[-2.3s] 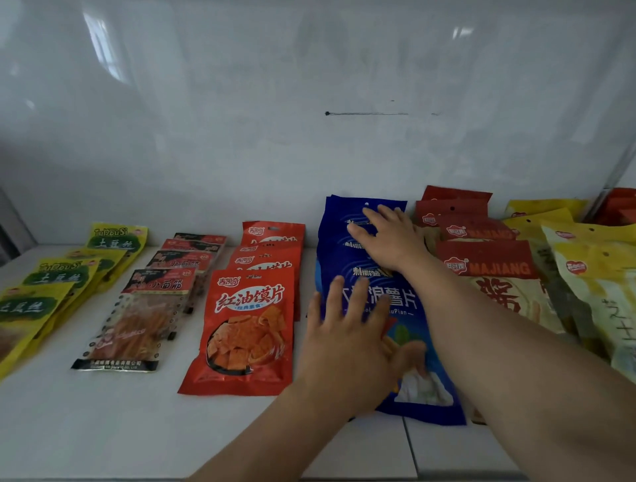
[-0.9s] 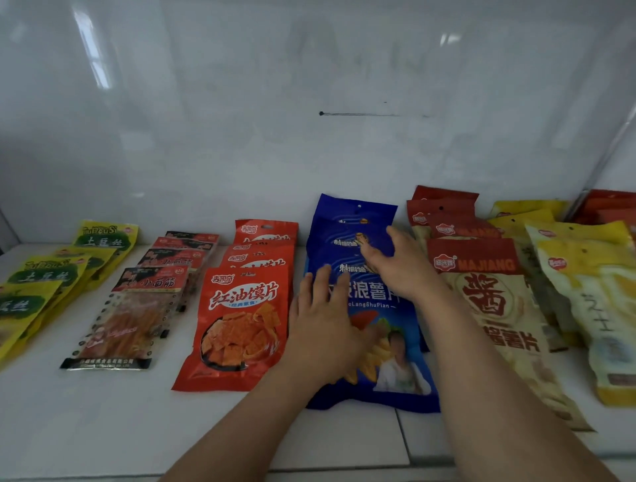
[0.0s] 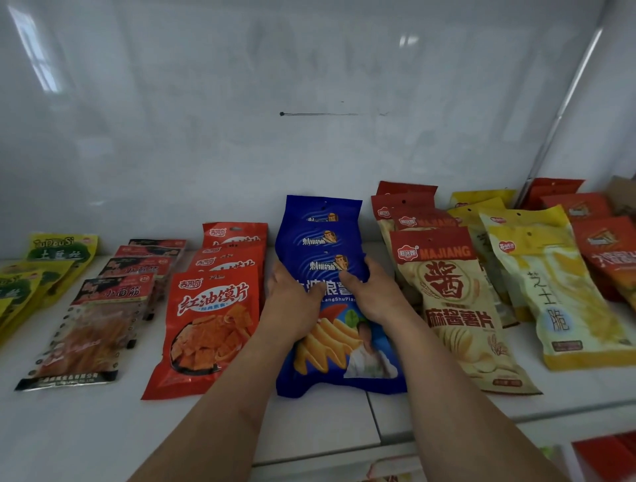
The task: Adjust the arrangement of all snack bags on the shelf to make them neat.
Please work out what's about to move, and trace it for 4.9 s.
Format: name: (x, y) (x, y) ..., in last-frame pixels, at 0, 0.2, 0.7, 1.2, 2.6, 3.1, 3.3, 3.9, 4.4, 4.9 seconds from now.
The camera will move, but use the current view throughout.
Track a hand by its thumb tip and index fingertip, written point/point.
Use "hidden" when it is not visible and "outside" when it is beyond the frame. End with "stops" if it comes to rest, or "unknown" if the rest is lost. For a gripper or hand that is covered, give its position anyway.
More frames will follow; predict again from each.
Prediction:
beige and red Majiang chip bag: (453, 303) (453, 303) (453, 303) (521, 303) (494, 299) (472, 294) (459, 289) (444, 294) (447, 302) (437, 305)
left hand: (321, 280)/(282, 255) (322, 279)/(279, 252) (380, 280)/(353, 242) (455, 295)/(411, 268) (456, 273)/(402, 248) (467, 282)/(424, 251) (446, 274)/(416, 247) (446, 279)/(414, 254) (487, 289)/(451, 276) (478, 314)/(447, 277)
right hand: (339, 270)/(349, 261) (339, 266)/(351, 259) (410, 213)/(412, 206) (464, 245)/(466, 250) (426, 209)/(438, 187) (390, 211)/(393, 196) (388, 207)/(390, 192) (379, 220)/(380, 222) (381, 227)/(381, 226) (385, 221)/(383, 226)

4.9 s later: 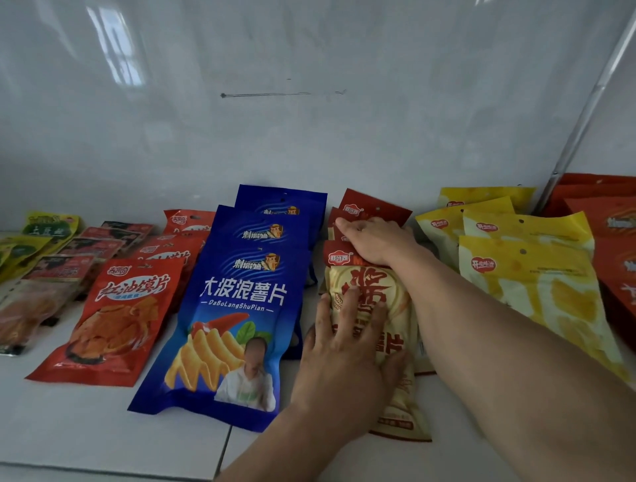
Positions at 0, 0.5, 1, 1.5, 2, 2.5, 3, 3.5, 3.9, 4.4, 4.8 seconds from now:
beige and red Majiang chip bag: (373, 326) (369, 313) (365, 310) (347, 315) stops
yellow cheese crisp bag: (542, 310) (542, 310) (542, 310) (546, 342) (536, 342) (524, 339) (515, 347) (541, 351) (523, 339) (517, 336) (513, 335)
left hand: (404, 346)/(384, 294) (406, 345)/(380, 292) (413, 329)/(378, 276) (542, 309)/(456, 271) (518, 226)/(487, 255) (480, 197)/(488, 225) (482, 202)/(464, 223) (619, 361)/(556, 321) (599, 378)/(536, 340) (602, 356)/(553, 297) (597, 353)/(548, 296)
right hand: (341, 219)/(353, 223) (342, 232)/(352, 225) (428, 233)/(437, 204) (557, 268)/(605, 244) (565, 234)/(568, 235) (548, 230)/(540, 222) (546, 234)/(534, 244) (536, 228)/(554, 204) (496, 218)/(495, 204) (477, 228)/(472, 225) (492, 223)/(493, 211)

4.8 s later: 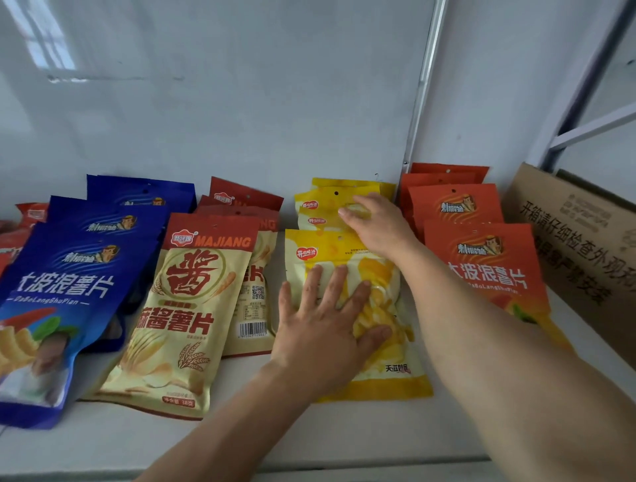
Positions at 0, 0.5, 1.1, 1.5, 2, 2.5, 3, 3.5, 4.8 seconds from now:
orange wavy potato chip bag: (499, 293) (499, 293) (499, 293) (507, 312) (490, 291) (490, 293) (487, 293) (483, 304) (488, 305)
left hand: (387, 323)/(367, 275) (387, 322)/(366, 273) (442, 298)/(403, 239) (497, 283)/(426, 251) (493, 257)/(420, 240) (479, 267)/(417, 237) (489, 263)/(442, 237) (487, 272)/(439, 245) (481, 275)/(429, 247)
right hand: (338, 208)/(352, 198) (361, 227)/(383, 214) (475, 216)/(464, 207) (521, 263)/(515, 268) (500, 231)/(500, 232) (480, 213)/(499, 202) (429, 192)/(429, 177) (419, 210)/(420, 207) (487, 255)/(496, 237)

